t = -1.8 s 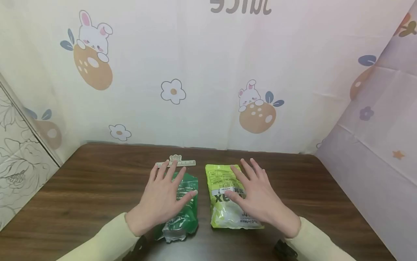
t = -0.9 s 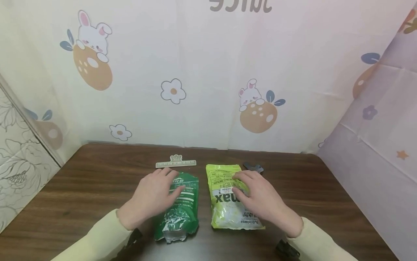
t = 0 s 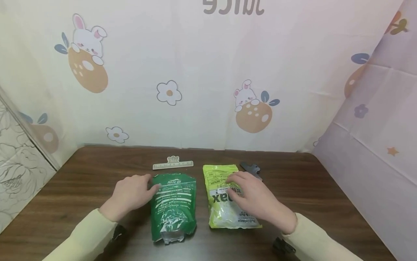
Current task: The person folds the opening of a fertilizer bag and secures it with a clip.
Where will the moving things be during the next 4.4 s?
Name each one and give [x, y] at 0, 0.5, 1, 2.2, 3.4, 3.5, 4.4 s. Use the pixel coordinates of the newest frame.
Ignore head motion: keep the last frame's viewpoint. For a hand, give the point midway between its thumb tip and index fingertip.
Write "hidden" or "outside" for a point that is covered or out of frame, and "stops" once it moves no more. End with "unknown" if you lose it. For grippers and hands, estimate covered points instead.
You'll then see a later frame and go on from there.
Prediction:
right hand: [233, 188] [222, 190] [207, 190] [197, 186] [202, 181] stops

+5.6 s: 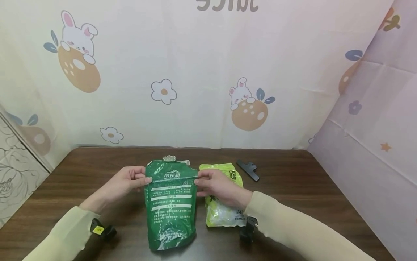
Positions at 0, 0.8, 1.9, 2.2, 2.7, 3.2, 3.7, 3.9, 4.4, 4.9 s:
dark green fertilizer bag: [171, 205] [171, 196] [173, 185] [174, 186] [174, 187] [174, 187] [174, 188] [175, 188] [175, 191] [175, 193]
left hand: [156, 181] [156, 173] [155, 171] [156, 172] [155, 169] [157, 166] [161, 174] [161, 176] [162, 178] [162, 180]
right hand: [198, 183] [201, 174] [204, 171] [205, 172] [206, 174] [206, 174] [204, 167] [204, 167] [205, 171] [200, 173]

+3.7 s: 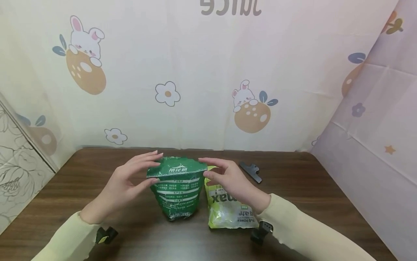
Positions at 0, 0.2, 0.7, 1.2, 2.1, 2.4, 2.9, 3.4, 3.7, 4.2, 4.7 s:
dark green fertilizer bag: [177, 188] [178, 189] [178, 192] [178, 194] [178, 196] stops
left hand: [164, 175] [165, 177] [165, 179] [166, 181] [166, 183] [165, 182] [164, 182] [162, 185] [162, 185] [158, 174] [160, 167]
right hand: [207, 168] [207, 168] [208, 172] [203, 175] [196, 181] [198, 180] [201, 179] [203, 181] stops

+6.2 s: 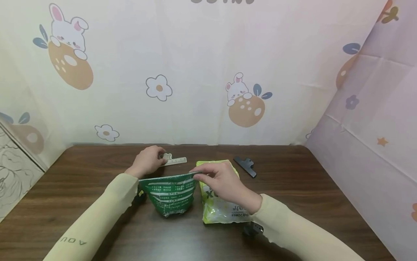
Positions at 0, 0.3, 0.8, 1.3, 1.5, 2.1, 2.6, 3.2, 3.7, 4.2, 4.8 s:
white bag clip: [168, 160] [168, 161] [167, 163] [167, 160] [167, 158] [168, 155] [171, 156] [175, 165] [176, 171] stops
left hand: [171, 157] [170, 159] [170, 161] [171, 154] [172, 155] [171, 152] [174, 154] [177, 164] [178, 168] [178, 169] [180, 171]
right hand: [198, 177] [198, 177] [198, 175] [201, 175] [201, 174] [201, 174] [201, 174] [202, 176] [201, 173] [202, 173] [202, 168]

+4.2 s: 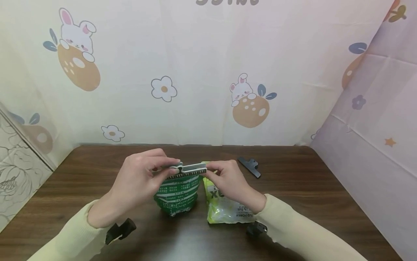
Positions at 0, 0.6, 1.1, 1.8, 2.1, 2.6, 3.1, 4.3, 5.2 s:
white bag clip: [181, 170] [180, 173] [183, 174] [179, 172] [179, 171] [177, 163] [177, 158] [176, 160] [176, 169]
left hand: [183, 169] [184, 171] [186, 173] [186, 171] [182, 172] [169, 171] [170, 166] [167, 166] [168, 173]
right hand: [206, 173] [207, 168] [207, 172] [204, 174] [204, 174] [206, 171] [206, 170] [202, 169] [199, 180]

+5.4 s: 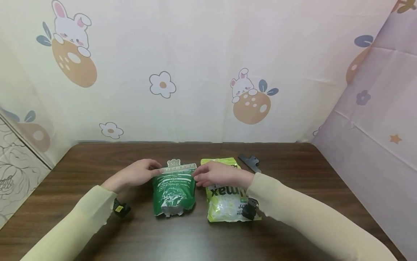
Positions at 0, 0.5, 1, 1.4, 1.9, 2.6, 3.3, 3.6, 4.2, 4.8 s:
white bag clip: [174, 167] [191, 166] stops
left hand: [167, 171] [168, 170] [175, 166] [187, 169] [200, 168] [208, 164] [212, 164] [215, 160] [219, 162] [222, 158]
right hand: [200, 179] [207, 181] [221, 179] [236, 178] [250, 173] [252, 177] [250, 180] [252, 182] [251, 180] [252, 176]

